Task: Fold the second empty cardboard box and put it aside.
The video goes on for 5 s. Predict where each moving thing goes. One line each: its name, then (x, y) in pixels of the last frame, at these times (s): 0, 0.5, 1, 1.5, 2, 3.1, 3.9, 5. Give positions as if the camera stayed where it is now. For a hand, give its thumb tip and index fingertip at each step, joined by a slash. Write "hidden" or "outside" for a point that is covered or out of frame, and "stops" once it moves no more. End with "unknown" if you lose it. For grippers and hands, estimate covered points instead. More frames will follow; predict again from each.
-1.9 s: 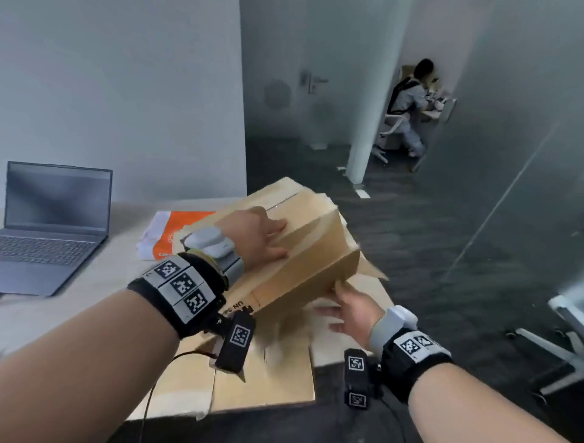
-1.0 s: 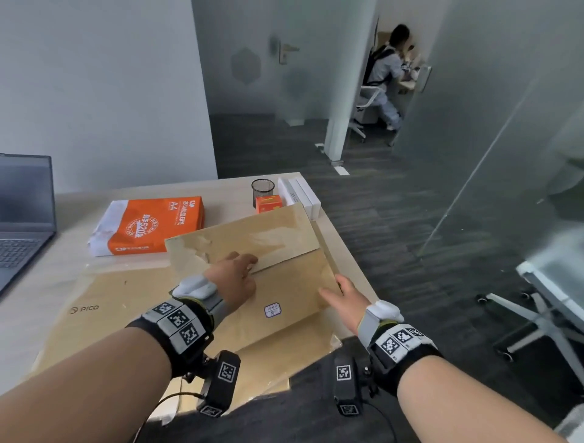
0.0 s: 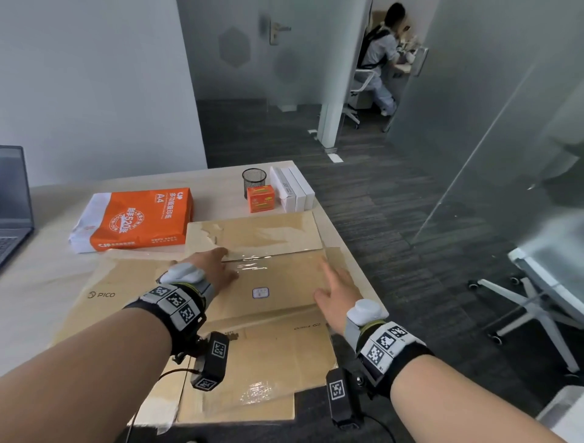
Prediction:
small pink box cutter: hidden (242, 277) (237, 254) (203, 248) (200, 257) (254, 251) (289, 248) (342, 244)
left hand: (235, 270)/(227, 253) (250, 267)/(248, 264) (195, 256)/(190, 245) (208, 280)/(206, 236) (207, 281)/(206, 239) (206, 279)/(204, 239) (275, 274)/(254, 239) (337, 276)/(313, 254)
right hand: (316, 289)/(319, 256) (267, 270)/(267, 265) (234, 256)/(229, 254) (202, 252)/(194, 252) (200, 260)/(194, 261) (256, 252)/(248, 255) (290, 246)/(284, 249) (335, 244)/(334, 241)

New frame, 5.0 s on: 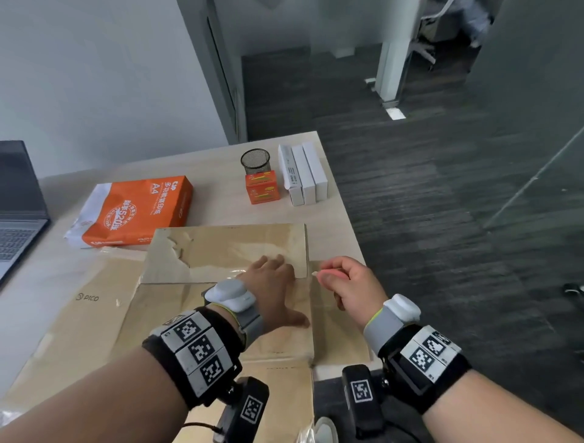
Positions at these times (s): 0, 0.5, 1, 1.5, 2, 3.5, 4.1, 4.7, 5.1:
small pink box cutter: (330, 274) (319, 272) (329, 276) (323, 261) (321, 256) (215, 269) (100, 281) (117, 288) (114, 285)
left hand: (311, 325)/(290, 284) (306, 326)/(283, 278) (294, 298)/(287, 274) (280, 282)/(284, 234) (270, 273)/(284, 242) (214, 275)/(222, 268) (98, 278)/(114, 288) (111, 277)/(130, 290) (112, 281)/(120, 283)
right hand: (319, 274)/(320, 269) (311, 273)/(307, 267) (321, 279)/(320, 274) (316, 259)/(317, 253) (311, 255)/(313, 249) (216, 268)/(228, 264) (150, 284)/(148, 290) (145, 299)/(156, 286) (127, 329)/(155, 291)

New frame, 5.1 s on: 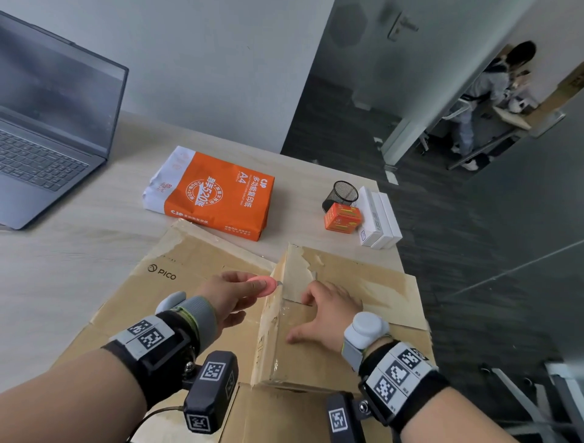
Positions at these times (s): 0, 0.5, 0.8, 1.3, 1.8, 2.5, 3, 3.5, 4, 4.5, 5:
small pink box cutter: (263, 285) (268, 293) (271, 292) (272, 296) (271, 324) (257, 288) (262, 299) (267, 307) (264, 322) (203, 318) hidden
left hand: (270, 283)/(261, 283) (278, 291)/(265, 288) (281, 288)/(266, 287) (282, 294)/(267, 289) (279, 325)/(266, 316) (257, 284)/(246, 283) (263, 295)/(248, 293) (273, 305)/(258, 302) (266, 323)/(255, 316) (212, 318)/(202, 317) (200, 294)/(189, 299)
right hand: (284, 338)/(304, 304) (284, 338)/(314, 318) (283, 337)/(313, 318) (283, 338)/(311, 320) (285, 338)/(312, 321) (296, 322)/(291, 263) (298, 318)/(293, 261) (302, 319)/(294, 262) (299, 319)/(294, 262) stops

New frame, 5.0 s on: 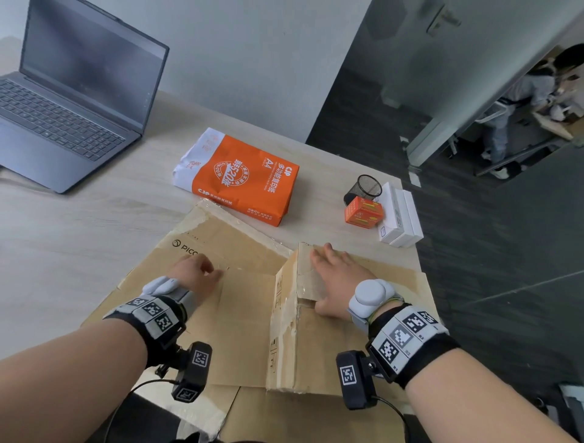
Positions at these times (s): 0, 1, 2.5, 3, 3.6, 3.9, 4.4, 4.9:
brown PICO cardboard box with shipping labels: (339, 327) (384, 345) (406, 316) (479, 277) (377, 319) (335, 328) (324, 326) (321, 329)
left hand: (222, 270)/(212, 274) (368, 314)/(362, 294) (372, 265)/(353, 263) (442, 206)/(452, 202) (318, 294)/(325, 289) (245, 328)/(258, 330) (185, 317)/(177, 302) (195, 281)/(192, 277)
right hand: (315, 302)/(312, 248) (465, 335)/(454, 328) (533, 352)/(536, 352) outside (472, 390)/(460, 384) (391, 355)/(378, 318) (328, 343)/(329, 309) (312, 330)/(321, 304)

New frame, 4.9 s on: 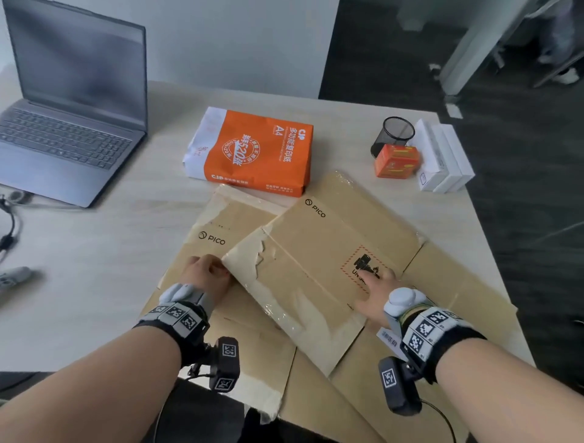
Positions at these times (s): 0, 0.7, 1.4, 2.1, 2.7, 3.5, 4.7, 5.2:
brown PICO cardboard box with shipping labels: (365, 297) (365, 297) (365, 297) (365, 297) (372, 316) (361, 327) (304, 309) (322, 301)
small pink box cutter: hidden (242, 226) (415, 249) (444, 236) (452, 242) stops
left hand: (227, 269)/(224, 266) (248, 227)/(238, 228) (355, 256)/(344, 230) (354, 264)/(337, 220) (303, 239)/(277, 218) (236, 240)/(237, 250) (201, 241)/(170, 250) (199, 196)/(179, 218)
right hand: (356, 300)/(362, 271) (349, 284)/(350, 269) (417, 243)/(411, 240) (449, 230)/(452, 230) (489, 338)/(505, 339) (510, 322)/(505, 339) (408, 282)/(414, 282) (458, 271)/(449, 293)

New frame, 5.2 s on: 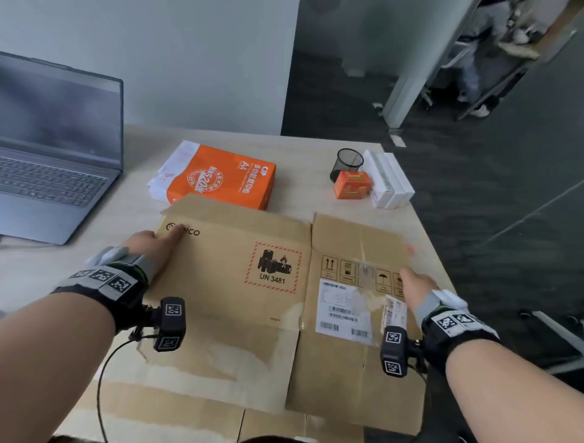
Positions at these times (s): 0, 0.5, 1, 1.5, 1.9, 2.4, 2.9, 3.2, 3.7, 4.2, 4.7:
brown PICO cardboard box with shipping labels: (299, 311) (260, 357) (292, 321) (294, 316) (277, 339) (291, 344) (373, 354) (471, 369) (582, 395) (583, 360) outside
flat brown PICO cardboard with torn tape: (233, 422) (284, 422) (336, 423) (334, 421) hidden hidden hidden hidden hidden hidden hidden
left hand: (181, 223)/(160, 245) (155, 287)/(123, 297) (186, 283)/(171, 281) (167, 247)/(158, 273) (174, 294)/(152, 294) (198, 292)/(174, 300) (291, 269)/(265, 272) (399, 261)/(379, 261) (512, 286)/(505, 274) (521, 253)/(510, 244) outside
right hand: (407, 269)/(403, 289) (357, 328)/(369, 339) (377, 300)/(384, 309) (395, 283)/(392, 310) (366, 327)/(383, 328) (376, 334)/(392, 341) (491, 357)/(486, 384) outside outside outside outside

